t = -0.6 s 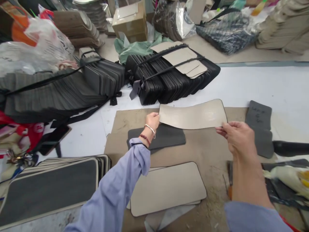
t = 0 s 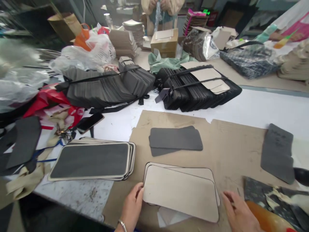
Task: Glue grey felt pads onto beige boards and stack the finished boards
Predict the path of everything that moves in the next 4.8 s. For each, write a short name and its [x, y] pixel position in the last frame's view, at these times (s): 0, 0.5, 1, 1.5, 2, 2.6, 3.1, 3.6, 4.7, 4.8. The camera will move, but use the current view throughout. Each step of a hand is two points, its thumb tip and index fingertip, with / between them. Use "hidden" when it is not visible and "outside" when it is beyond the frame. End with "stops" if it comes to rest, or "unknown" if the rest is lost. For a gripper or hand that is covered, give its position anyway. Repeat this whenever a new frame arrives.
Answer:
beige board: [180, 193] [176, 187] stops
grey felt pad: [176, 139] [177, 139] [177, 140] [177, 139] [177, 139] [178, 142] [205, 175] [190, 179] [178, 188] [178, 189]
left hand: [145, 188]/[146, 186] [154, 153]/[157, 147] [152, 156]/[157, 150] [153, 155]/[157, 150] [153, 155]/[157, 150] [155, 152]/[157, 147] [181, 162]/[185, 155] outside/[182, 188] [151, 179]/[148, 185] [151, 180]/[148, 185]
right hand: [218, 194]/[219, 193] [162, 144]/[162, 145] [163, 146]/[163, 146] [162, 145]/[163, 146] [162, 145]/[163, 147] [179, 131]/[178, 133] [188, 181]/[179, 176] [226, 193]/[209, 182] [214, 201]/[215, 207] [215, 201]/[215, 208]

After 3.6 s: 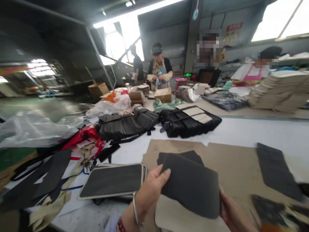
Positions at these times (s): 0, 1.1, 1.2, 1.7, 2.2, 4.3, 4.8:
grey felt pad: [190, 185] [190, 216] [190, 215] [192, 217] [192, 218] hidden hidden
left hand: [172, 172]/[177, 166] [161, 203]/[159, 210] stops
right hand: [218, 192]/[208, 191] [225, 222]/outside stops

